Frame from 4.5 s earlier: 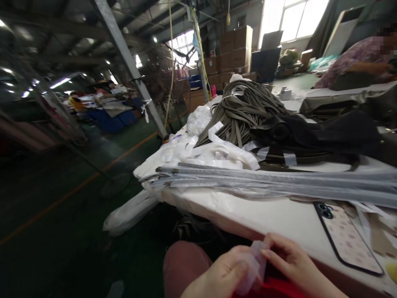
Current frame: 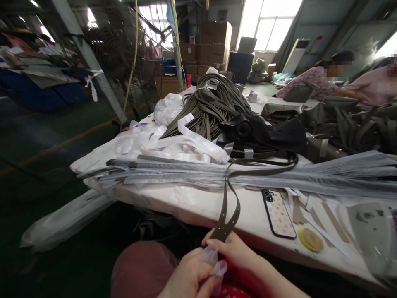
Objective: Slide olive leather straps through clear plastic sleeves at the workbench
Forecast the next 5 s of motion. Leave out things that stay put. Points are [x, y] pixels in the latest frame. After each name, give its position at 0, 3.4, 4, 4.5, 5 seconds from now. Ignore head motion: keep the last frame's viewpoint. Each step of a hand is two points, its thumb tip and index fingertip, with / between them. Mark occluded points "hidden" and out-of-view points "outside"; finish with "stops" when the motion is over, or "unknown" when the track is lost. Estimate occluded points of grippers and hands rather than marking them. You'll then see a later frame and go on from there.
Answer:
olive leather strap pair: [231, 184] [237, 174] [240, 181] [238, 178] [231, 178]
clear plastic sleeve: [213, 263] [208, 245] [213, 250] [208, 244] [203, 239]
left hand: [219, 276]/[214, 292] [213, 251]/[217, 262] [220, 257]/[219, 270] unknown
right hand: [209, 242]/[206, 242] [265, 203]/[249, 226] [237, 217]/[216, 224] [227, 215]/[206, 224] [215, 224]/[200, 219]

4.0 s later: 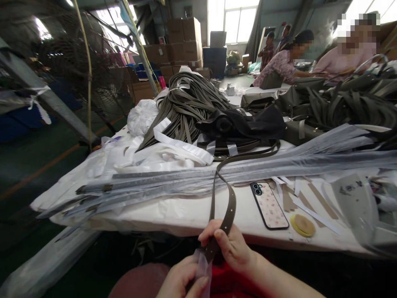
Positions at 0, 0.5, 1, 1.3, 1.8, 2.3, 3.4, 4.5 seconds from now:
olive leather strap pair: [222, 184] [219, 181] [211, 183] [211, 186] [212, 192] [228, 197] [243, 194] [240, 192]
clear plastic sleeve: [203, 269] [196, 264] [190, 259] [186, 256] [183, 270] [192, 280] [206, 256] [202, 251]
right hand: [218, 230]/[199, 242] [210, 227]/[191, 241] [196, 243]/[182, 239] [192, 231]/[182, 230] [186, 265]/[181, 250] [215, 219]/[216, 237] [227, 195]/[229, 217] [227, 187]/[228, 209]

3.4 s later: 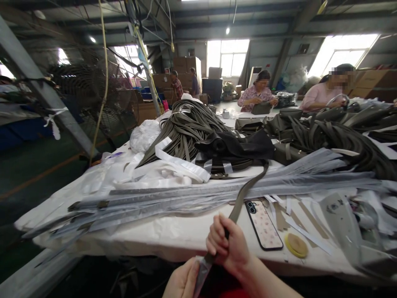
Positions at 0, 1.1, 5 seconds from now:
olive leather strap pair: [237, 209] [234, 207] [228, 28]
clear plastic sleeve: [202, 275] [198, 269] [216, 108]
left hand: [199, 261]/[204, 278] [199, 248]/[200, 271] [214, 4]/[224, 101]
right hand: [223, 209]/[225, 231] [223, 202]/[224, 223] unknown

